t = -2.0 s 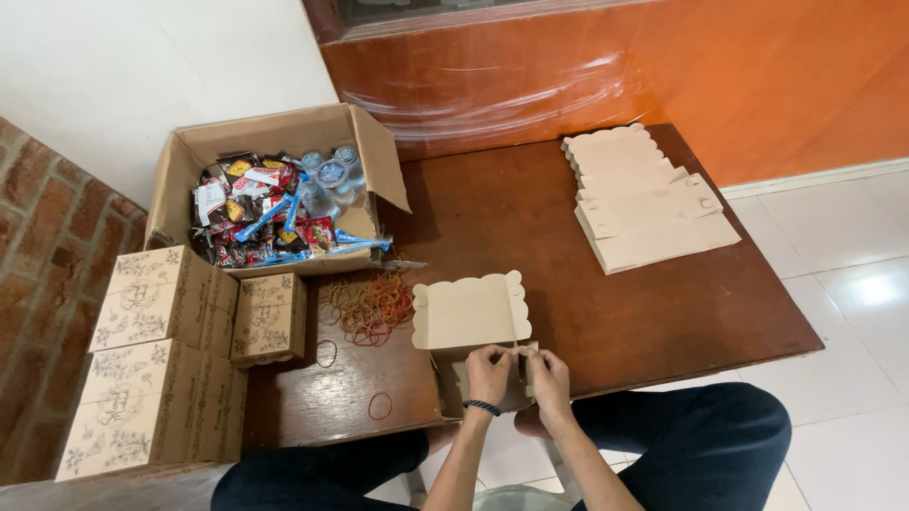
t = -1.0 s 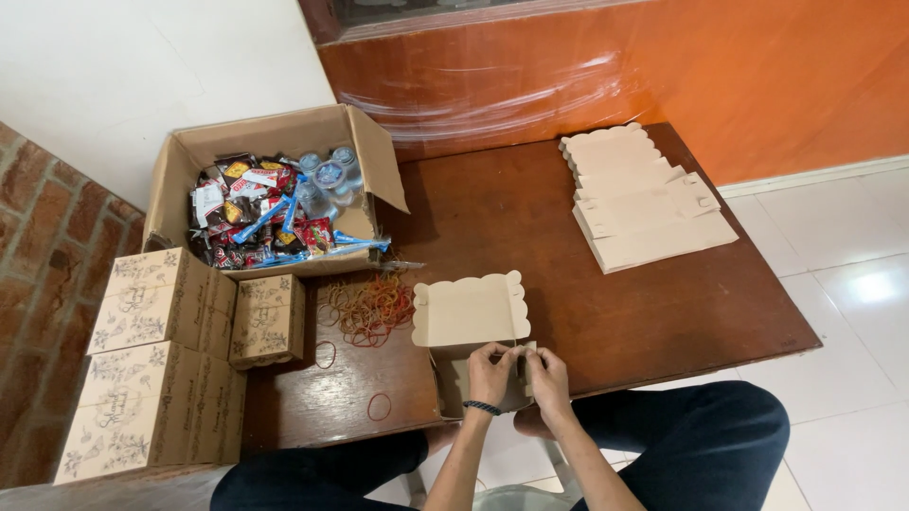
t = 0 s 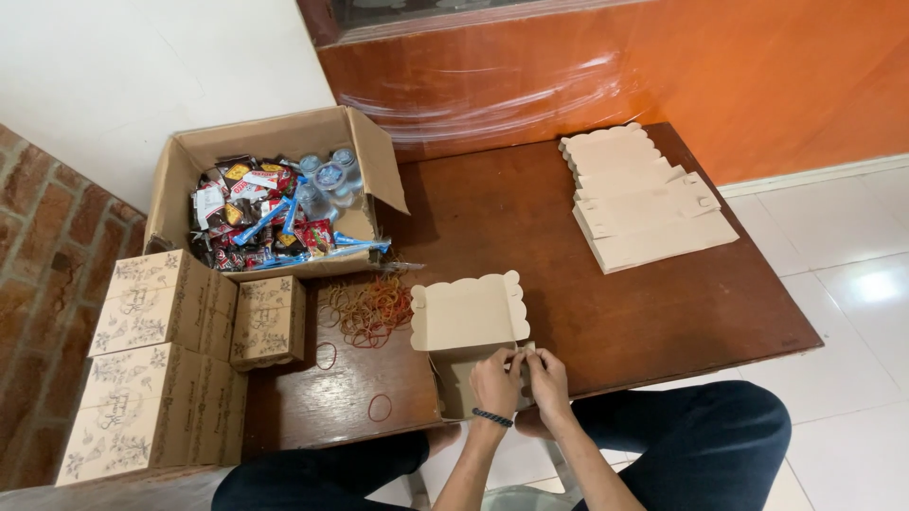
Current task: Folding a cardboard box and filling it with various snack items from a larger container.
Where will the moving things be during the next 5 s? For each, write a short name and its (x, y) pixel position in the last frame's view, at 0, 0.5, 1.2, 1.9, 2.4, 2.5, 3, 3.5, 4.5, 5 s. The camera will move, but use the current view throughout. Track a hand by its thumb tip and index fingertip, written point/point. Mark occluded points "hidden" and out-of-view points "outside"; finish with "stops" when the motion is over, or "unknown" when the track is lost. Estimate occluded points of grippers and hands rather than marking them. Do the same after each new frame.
right hand: (529, 350)/(522, 365) (530, 350)/(525, 366) (526, 350)/(524, 366) (525, 346)/(522, 365) (525, 345)/(522, 361) (526, 346)/(524, 361) (524, 346)/(526, 361) (526, 342)/(524, 344) (523, 355)/(527, 360) (522, 353)/(530, 364)

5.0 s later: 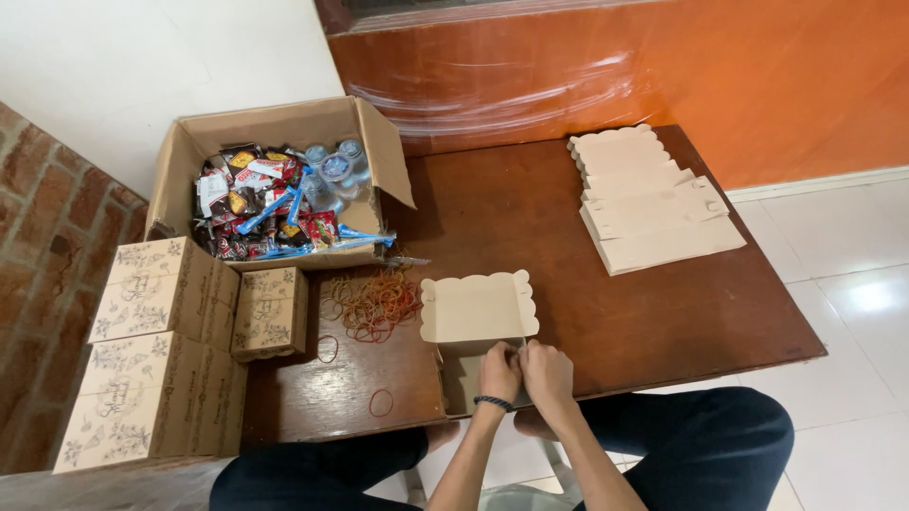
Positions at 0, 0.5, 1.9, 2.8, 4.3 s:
left hand: (513, 357)/(517, 355) (438, 376)/(431, 367) (430, 366)/(439, 371) (432, 366)/(439, 370) (437, 361)/(446, 364)
right hand: (523, 350)/(530, 360) (515, 344)/(532, 362) (442, 365)/(440, 365) (443, 365)/(445, 370) (443, 366)/(443, 373)

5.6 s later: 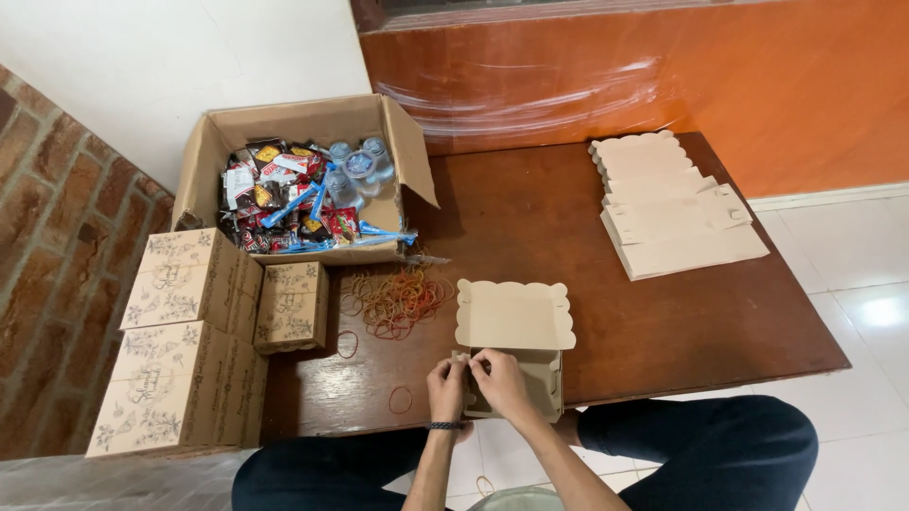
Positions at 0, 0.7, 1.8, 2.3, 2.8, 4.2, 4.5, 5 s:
left hand: (462, 357)/(470, 371) (459, 358)/(465, 369) (477, 359)/(470, 364) (471, 359)/(466, 358) (466, 357)/(460, 376) (449, 351)/(462, 338) (453, 360)/(471, 350) (456, 359)/(474, 364)
right hand: (471, 360)/(470, 369) (472, 357)/(473, 362) (485, 363)/(472, 366) (477, 358)/(473, 366) (497, 355)/(489, 357) (557, 331)/(556, 324) (570, 349)/(558, 339) (573, 341)/(552, 340)

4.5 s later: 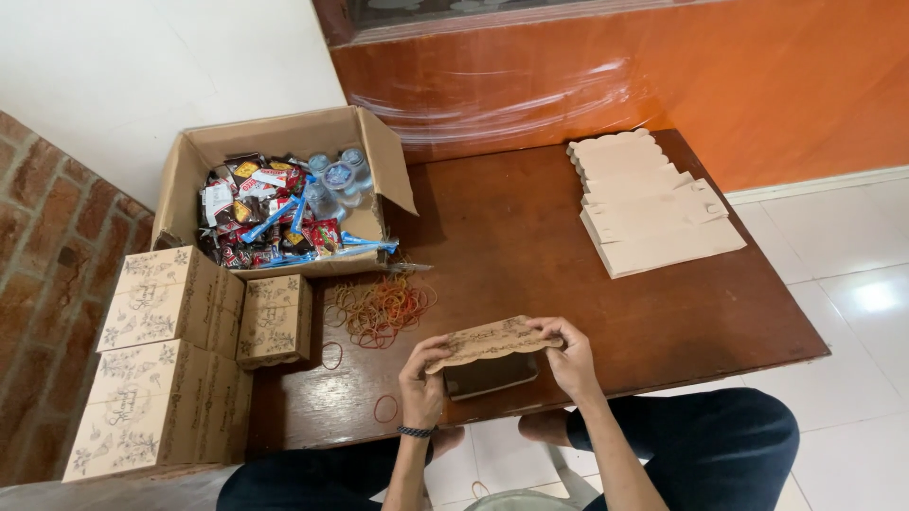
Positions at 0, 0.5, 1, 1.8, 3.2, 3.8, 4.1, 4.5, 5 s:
kraft cardboard box with scalloped lid: (490, 359) (497, 368) (496, 360) (524, 370) (501, 371) (509, 372) (522, 368) (523, 366) (517, 358)
left hand: (436, 366)/(452, 355) (439, 365)/(456, 369) (453, 369)/(465, 359) (465, 375)/(485, 363) (443, 361)/(449, 348) (451, 370)/(457, 359) (463, 375)/(469, 366) (455, 371)/(466, 363) (466, 370)/(473, 369)
right hand: (552, 350)/(539, 341) (554, 341)/(533, 341) (504, 358)/(504, 329) (488, 360)/(490, 359) (540, 340)/(544, 322) (496, 383)/(502, 378) (471, 374)/(481, 377) (469, 378)/(479, 368) (483, 376)/(481, 369)

